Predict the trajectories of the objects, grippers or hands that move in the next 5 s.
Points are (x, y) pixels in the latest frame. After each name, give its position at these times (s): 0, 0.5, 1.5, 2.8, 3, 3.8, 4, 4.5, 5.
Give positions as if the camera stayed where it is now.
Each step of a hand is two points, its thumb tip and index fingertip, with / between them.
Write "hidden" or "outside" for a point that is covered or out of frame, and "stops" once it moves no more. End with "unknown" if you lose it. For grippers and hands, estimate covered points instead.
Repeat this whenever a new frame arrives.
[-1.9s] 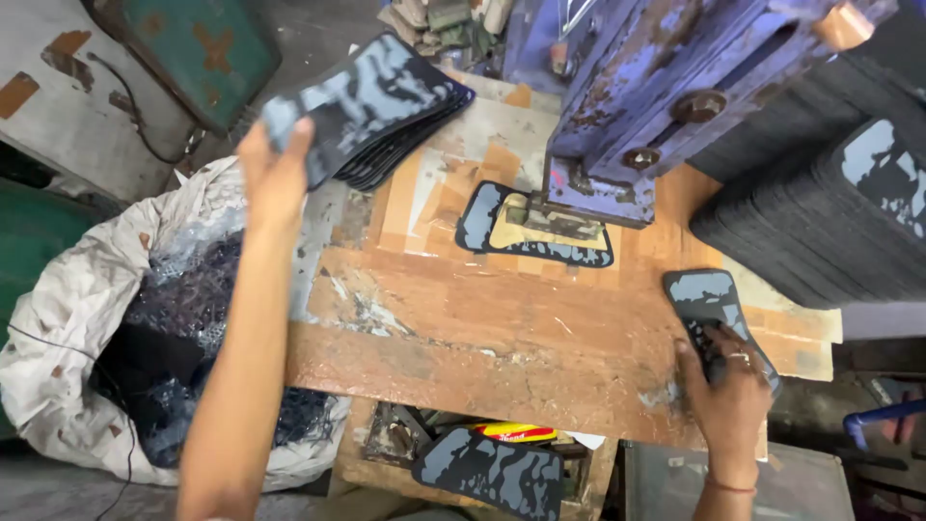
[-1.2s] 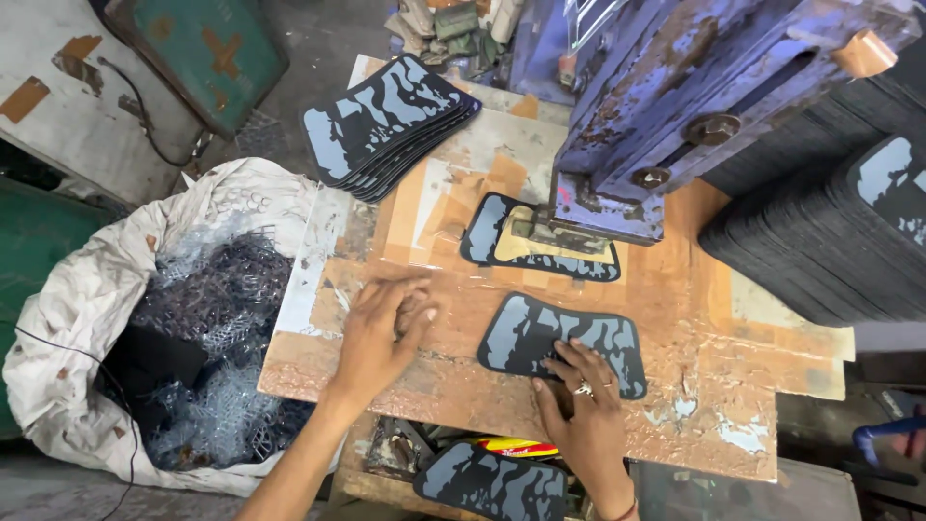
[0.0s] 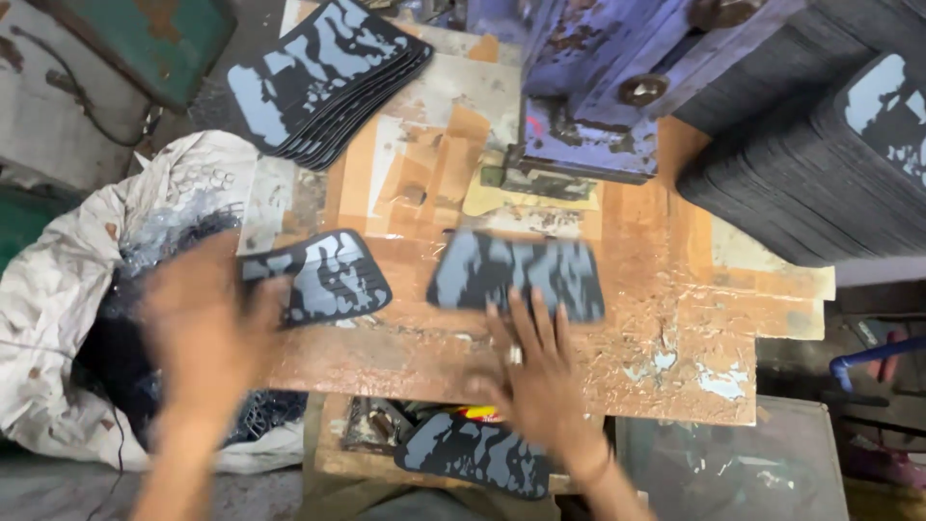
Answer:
black and grey camouflage pad: (301, 281) (288, 293) (306, 287) (345, 58) stops
black and grey camouflage pad: (517, 276) (491, 210) (502, 221) (502, 221) (502, 221) (351, 254) (302, 282) (311, 29) (311, 29)
black and grey camouflage pad: (896, 122) (896, 122) (896, 122) (698, 268) (705, 273) (528, 300) (527, 219) (514, 205) (501, 192)
small stack of camouflage pads: hidden hidden hidden (698, 273) (719, 290) stops
left hand: (281, 285)/(249, 242) (463, 284)/(448, 228) (269, 303)/(210, 273) (368, 311)/(351, 281) (375, 275)/(347, 234) (285, 279)/(264, 291) (316, 266)/(270, 217) (474, 280)/(463, 226) (459, 262)/(445, 210)
right hand: (467, 382)/(489, 312) (477, 293)/(491, 236) (523, 362)/(531, 321) (684, 303)/(702, 296) (706, 300)/(714, 292) (466, 409)/(492, 339) (475, 306)/(493, 246) (478, 293)/(497, 233) (515, 338)/(524, 285)

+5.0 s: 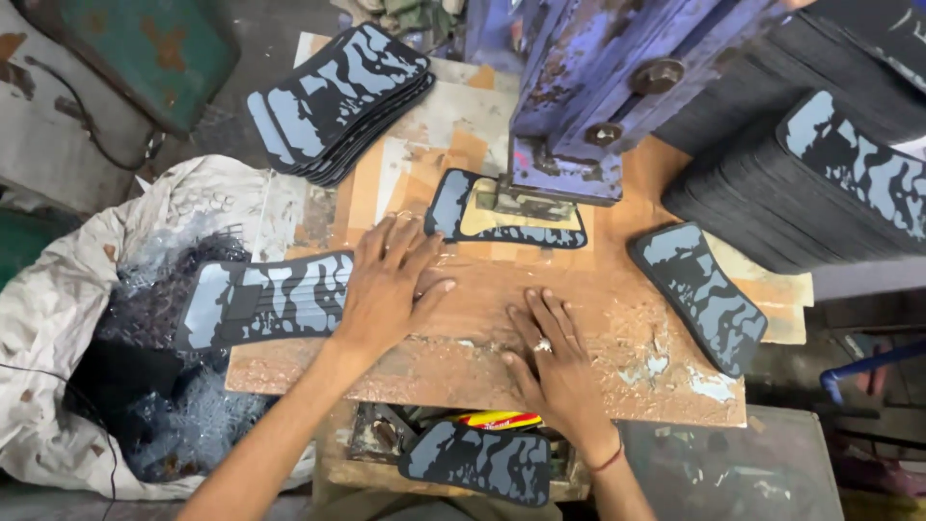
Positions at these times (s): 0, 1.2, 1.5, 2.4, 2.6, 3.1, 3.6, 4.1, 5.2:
black and grey camouflage pad: (505, 221) (505, 221) (505, 221) (491, 253) (340, 269) (295, 262) (295, 262) (282, 265) (344, 87)
black and grey camouflage pad: (700, 297) (773, 293) (502, 317) (500, 321) (504, 312) (502, 208) (509, 206) (504, 213) (504, 213)
black and grey camouflage pad: hidden hidden (682, 294) (682, 294) (682, 294) (682, 294) (682, 294) (682, 294) (529, 340)
left hand: (449, 284)/(436, 235) (312, 154)/(262, 110) (377, 307)/(368, 271) (427, 269)/(411, 280) (266, 298)/(247, 301) (452, 271)/(448, 224) (466, 278)/(455, 228) (250, 280)/(166, 233) (397, 287)/(387, 244)
right hand: (503, 356)/(511, 305) (784, 321)/(789, 323) (520, 367)/(528, 345) (488, 369)/(497, 348) (475, 386)/(490, 347) (461, 293)/(482, 230) (466, 289)/(486, 235) (504, 362)/(515, 317) (518, 368)/(537, 341)

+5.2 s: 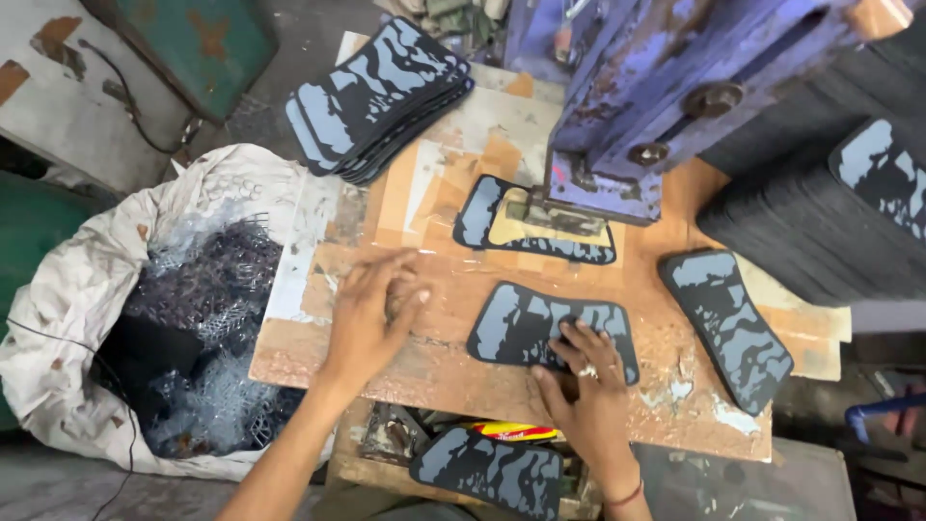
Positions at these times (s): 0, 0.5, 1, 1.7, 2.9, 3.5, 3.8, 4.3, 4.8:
black and grey camouflage pad: (532, 233) (541, 251) (380, 289) (373, 285) (375, 280) (367, 129) stops
black and grey camouflage pad: (553, 331) (555, 342) (554, 341) (545, 344) (552, 340) (574, 338) (565, 290) (526, 246) (530, 247)
left hand: (422, 296)/(412, 256) (477, 239)/(458, 243) (301, 284)/(301, 274) (305, 281)/(306, 270) (306, 286)/(307, 266) (335, 127)/(295, 82) (405, 252)/(387, 204) (475, 314)/(470, 261) (486, 308)/(472, 258)
right hand: (537, 372)/(554, 345) (535, 376)/(545, 354) (538, 371)/(551, 354) (542, 368)/(552, 352) (548, 365)/(559, 348) (564, 365)/(573, 346) (500, 370)/(527, 308) (485, 321)/(501, 262) (485, 322)/(500, 267)

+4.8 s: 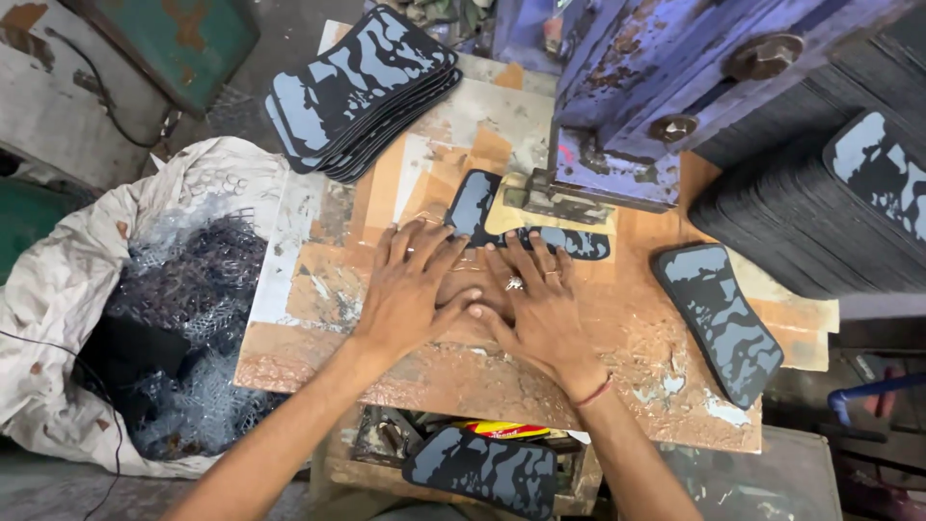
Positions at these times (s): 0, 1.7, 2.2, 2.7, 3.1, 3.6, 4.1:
black and grey camouflage pad: (719, 321) (719, 321) (719, 321) (719, 321) (719, 321) (719, 293) (566, 336)
left hand: (474, 295)/(460, 240) outside outside (462, 77)/(451, 26) (400, 303)/(390, 277) (409, 312)/(401, 285) (413, 315)/(408, 286)

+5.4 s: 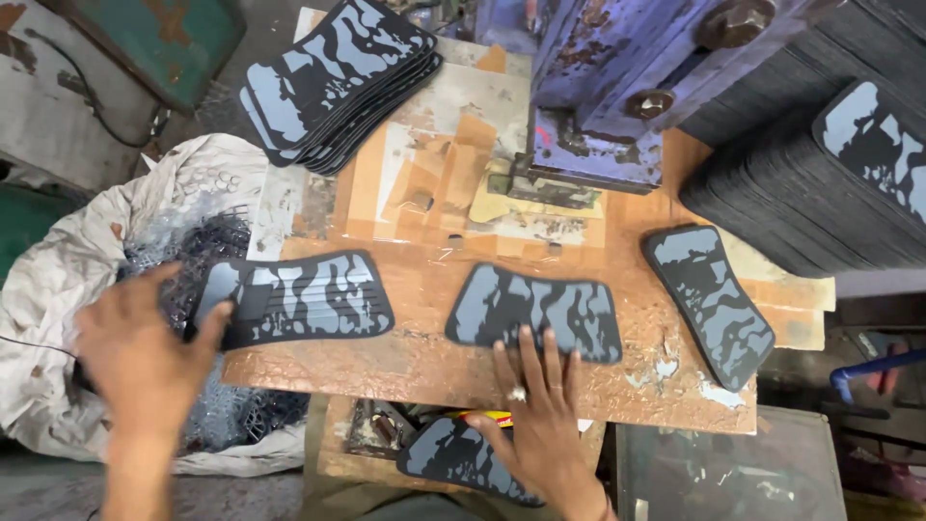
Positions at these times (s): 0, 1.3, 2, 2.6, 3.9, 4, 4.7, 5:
black and grey camouflage pad: (294, 300) (283, 309) (312, 85) (405, 209) stops
black and grey camouflage pad: (534, 314) (523, 230) (523, 230) (523, 230) (416, 359) (405, 367) (474, 384) (474, 384)
black and grey camouflage pad: (710, 304) (710, 304) (710, 297) (575, 340) (589, 359) (590, 362) (632, 376) (632, 376)
left hand: (249, 302)/(205, 281) (408, 287)/(381, 235) (265, 120)/(231, 85) (420, 303)/(413, 266) (335, 341)/(319, 323) (314, 358)/(297, 333) (576, 302)/(534, 255) (572, 322)/(534, 268)
right hand: (475, 404)/(500, 336) (501, 372)/(508, 322) (686, 316)/(718, 293) (550, 374)/(557, 348) (540, 388)/(549, 368) (540, 393)/(547, 373) (613, 441)/(620, 439) (607, 445)/(615, 450)

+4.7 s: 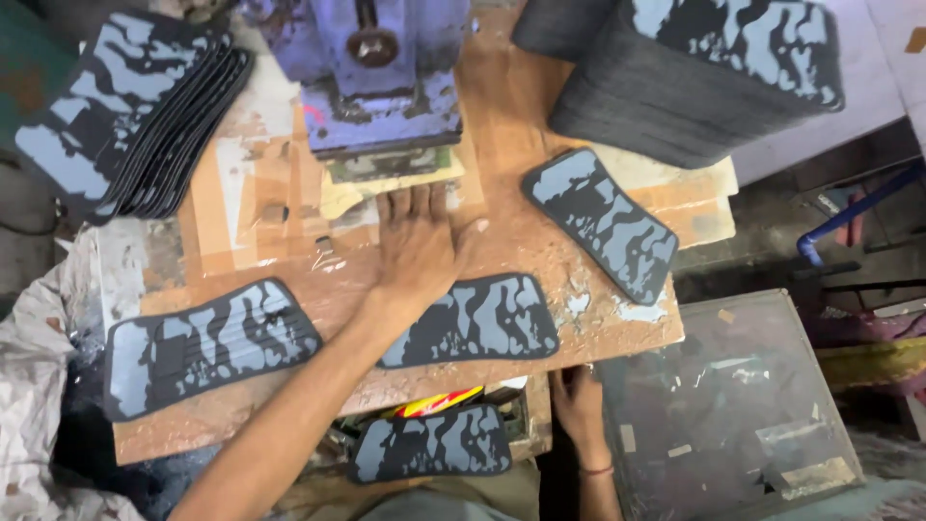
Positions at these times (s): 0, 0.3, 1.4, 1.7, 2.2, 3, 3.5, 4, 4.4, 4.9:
black and grey camouflage pad: (430, 443) (430, 443) (430, 443) (430, 443) (430, 443) (383, 420) (268, 417) (337, 440) (308, 433) (308, 433)
small thin metal tool: hidden hidden hidden hidden hidden hidden hidden hidden (485, 235) (470, 115)
left hand: (480, 226)/(431, 174) (473, 249)/(429, 190) (345, 304)/(344, 287) (441, 228)/(413, 178) (452, 201)/(431, 159) (390, 407)/(379, 388) (340, 437)/(368, 409) (359, 441)/(375, 414) (380, 325)/(366, 288) (392, 311)/(381, 276)
right hand: (557, 364)/(567, 361) (557, 367)/(567, 371) (586, 357)/(592, 347) (478, 257)/(472, 215) (462, 209)/(462, 185) (428, 416)/(440, 408) (473, 400)/(470, 389) (430, 433)/(436, 429) (494, 255)/(494, 232) (445, 139)/(455, 132)

